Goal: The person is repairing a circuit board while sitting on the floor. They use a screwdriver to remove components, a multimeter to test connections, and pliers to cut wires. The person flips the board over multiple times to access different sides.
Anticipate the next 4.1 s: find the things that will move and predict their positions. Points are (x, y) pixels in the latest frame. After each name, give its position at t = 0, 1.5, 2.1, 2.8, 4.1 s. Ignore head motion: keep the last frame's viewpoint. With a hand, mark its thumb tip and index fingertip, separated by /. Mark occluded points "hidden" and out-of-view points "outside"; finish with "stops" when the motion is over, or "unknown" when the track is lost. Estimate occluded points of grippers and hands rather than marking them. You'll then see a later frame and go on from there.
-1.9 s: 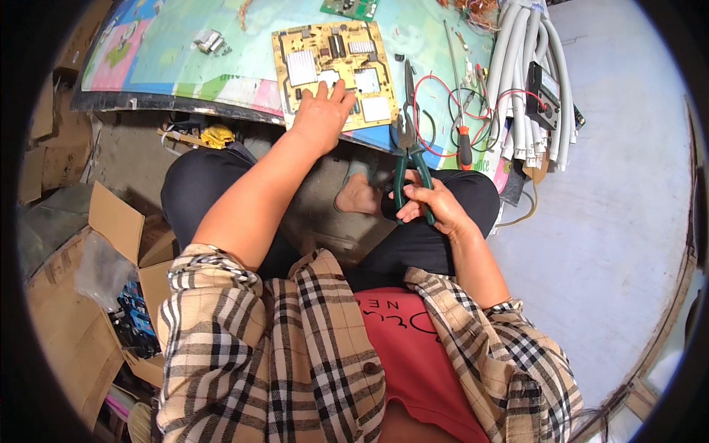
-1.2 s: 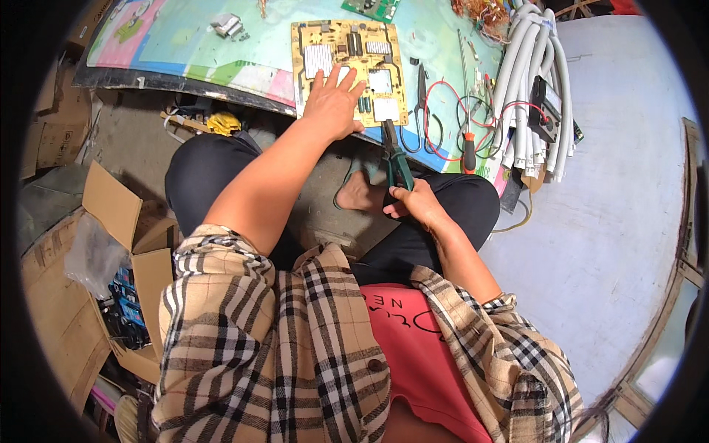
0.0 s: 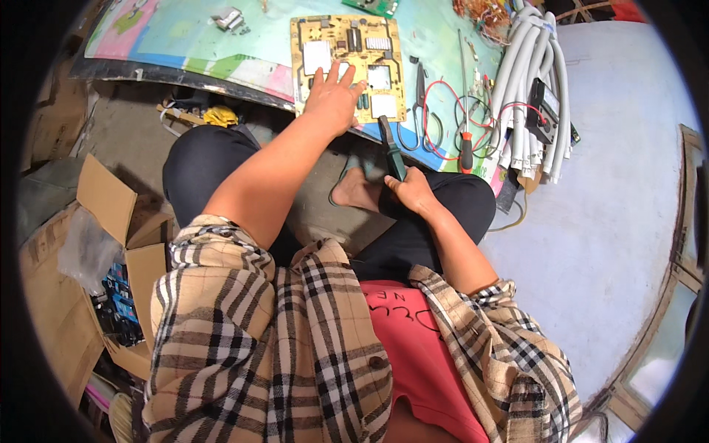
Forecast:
green-handled pliers: (392, 155) (396, 159) (393, 159) (392, 177) (404, 76)
right hand: (385, 177)/(393, 180) (389, 178)/(388, 184) (383, 181)/(380, 183) (386, 190)/(383, 193) (397, 86)/(395, 94)

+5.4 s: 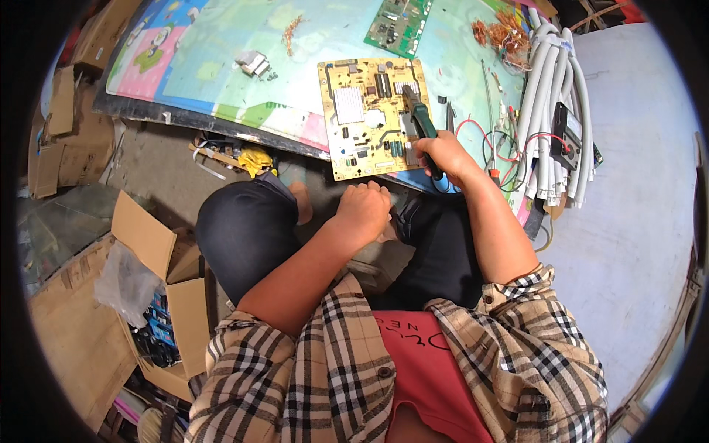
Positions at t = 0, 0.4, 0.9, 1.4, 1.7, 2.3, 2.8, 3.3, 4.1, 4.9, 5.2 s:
large yellow and green circuit board: (376, 116) (375, 117) (375, 118) (379, 117) (380, 108) (391, 95) (340, 42) (373, 63) (382, 70) (376, 65) (474, 118)
green-handled pliers: (422, 124) (426, 122) (424, 122) (455, 120) (495, 125) (476, 136) (484, 139) stops
left hand: (386, 217)/(379, 200) (386, 218)/(378, 202) (385, 218)/(378, 200) (391, 205)/(386, 187) (369, 173)/(388, 138) (357, 133)/(380, 110) (284, 62)/(286, 51) (307, 77)/(316, 68) (320, 80)/(328, 69) (328, 86)/(329, 71) (437, 161)/(447, 141)
right hand: (416, 144)/(419, 155) (418, 141)/(421, 151) (419, 145)/(423, 155) (448, 139)/(453, 151) (484, 136)/(493, 143) (481, 138)/(497, 135) (465, 85)/(470, 85) (465, 68)/(452, 76) (464, 74)/(458, 78) (481, 68)/(454, 73) (521, 95)/(500, 87)

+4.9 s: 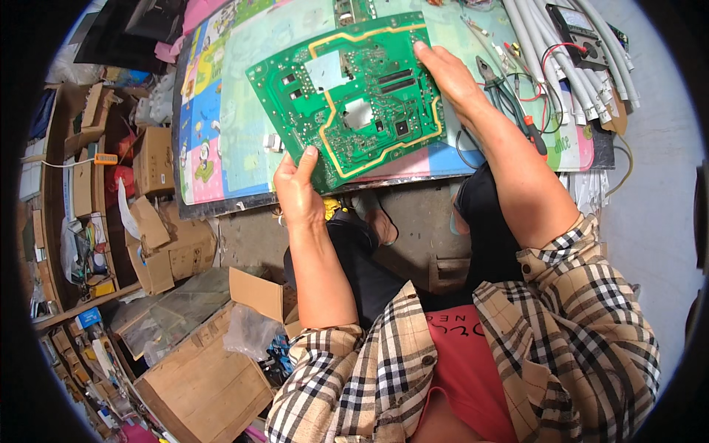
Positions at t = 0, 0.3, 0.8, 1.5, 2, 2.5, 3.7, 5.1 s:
large yellow and green circuit board: (350, 100) (449, 89) (505, 117) (476, 107) (323, 118) (331, 119) (297, 101) (274, 119)
long screwdriver with orange and black handle: (510, 90) (510, 90) (510, 90) (510, 90) (510, 90) (514, 86) (491, 58) (407, 50)
left hand: (313, 147)/(311, 134) (403, 160)/(401, 139) (500, 209)/(498, 165) (435, 152)/(419, 116) (288, 129)/(296, 122) (294, 127)/(302, 122) (287, 119)/(282, 110) (274, 134)/(267, 128)
right hand: (422, 44)/(415, 60) (485, 33)/(463, 41) (508, 46)/(483, 40) (460, 61)/(437, 69) (501, 67)/(496, 69) (530, 108)/(533, 107) (539, 60)/(521, 44) unknown

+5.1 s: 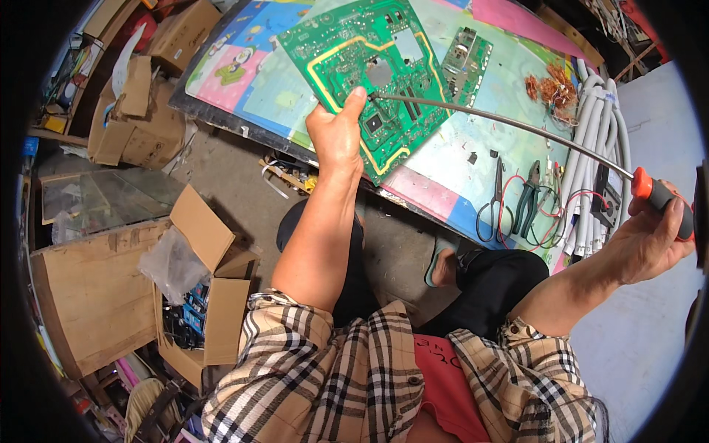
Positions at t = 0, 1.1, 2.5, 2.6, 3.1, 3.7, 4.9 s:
large yellow and green circuit board: (371, 80) (371, 83) (360, 88) (359, 86) (359, 84) (343, 82) (325, 78)
long screwdriver with orange and black handle: (548, 135) (547, 139) (531, 130) (528, 130) (527, 127) (524, 127) (507, 122)
left hand: (361, 92)/(357, 81) (362, 93)/(359, 83) (354, 94)/(350, 84) (351, 94)/(347, 86) (350, 93)/(347, 87) (334, 92)/(328, 89) (315, 92)/(311, 90)
right hand: (680, 205)/(670, 191) (677, 202)/(671, 194) (670, 181)/(655, 171) (663, 178)/(646, 167) (662, 188)/(646, 164) (650, 190)/(648, 153) (635, 153)/(622, 126)

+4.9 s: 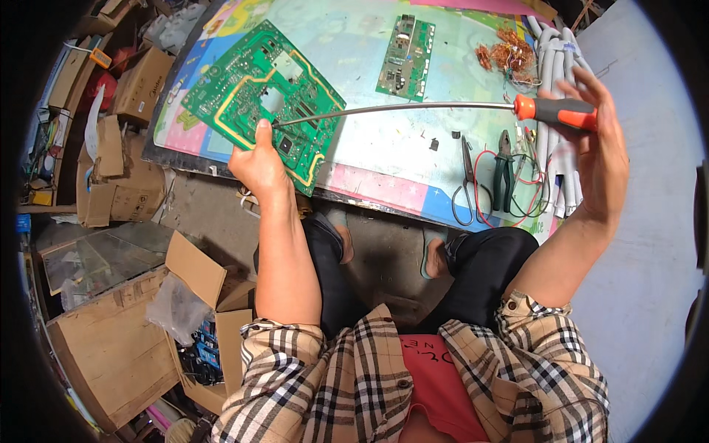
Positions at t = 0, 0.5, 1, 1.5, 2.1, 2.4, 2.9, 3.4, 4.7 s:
large yellow and green circuit board: (268, 106) (260, 110) (261, 111) (267, 107) (257, 113) (267, 108) (282, 99) (292, 97) (276, 103)
long screwdriver with orange and black handle: (445, 105) (420, 116) (425, 101) (433, 101) (415, 111) (428, 102) (465, 85) (494, 94) (493, 112)
left hand: (262, 123)/(259, 121) (259, 125)/(256, 124) (260, 125)/(255, 120) (261, 124)/(256, 120) (257, 127)/(251, 123) (263, 125)/(258, 120) (278, 117)/(270, 110) (288, 117)/(279, 108) (268, 116)/(262, 110)
right hand: (593, 99)/(573, 74) (580, 99)/(558, 92) (591, 103)/(578, 71) (595, 94)/(573, 63) (550, 92)/(537, 87) (577, 87)/(551, 67) (504, 70)/(487, 81) (492, 77)/(487, 108) (497, 100)/(494, 114)

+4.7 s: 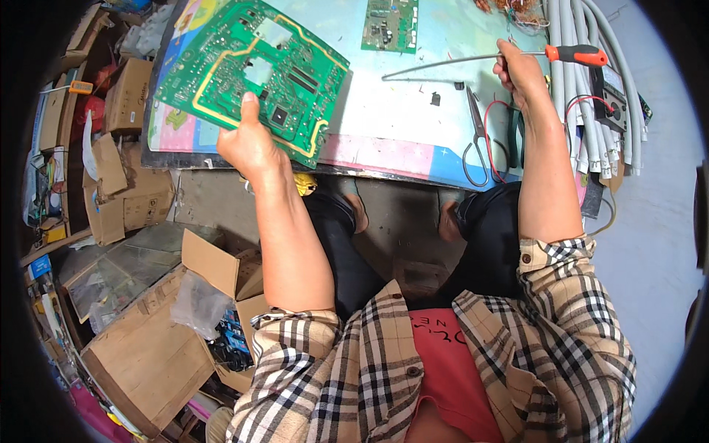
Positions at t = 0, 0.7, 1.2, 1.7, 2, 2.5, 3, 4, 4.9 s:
large yellow and green circuit board: (257, 80) (195, 105) (161, 172) (159, 171) (167, 151) (276, 54) (357, 63) (350, 65) (340, 54)
long screwdriver with orange and black handle: (496, 55) (514, 73) stops
left hand: (251, 94)/(244, 90) (174, 136)/(178, 129) (149, 202)/(156, 192) (151, 198)/(157, 187) (160, 174)/(165, 168) (242, 88)/(245, 74) (320, 80)/(316, 62) (316, 89)/(306, 72) (313, 82)/(302, 68)
right hand: (500, 45)/(499, 60) (467, 73)/(465, 77) (387, 123)/(395, 121) (317, 99)/(318, 100) (323, 107)/(323, 108) (445, 32)/(428, 44) (450, 66)/(448, 59) (428, 80)/(441, 64) (424, 82)/(443, 60)

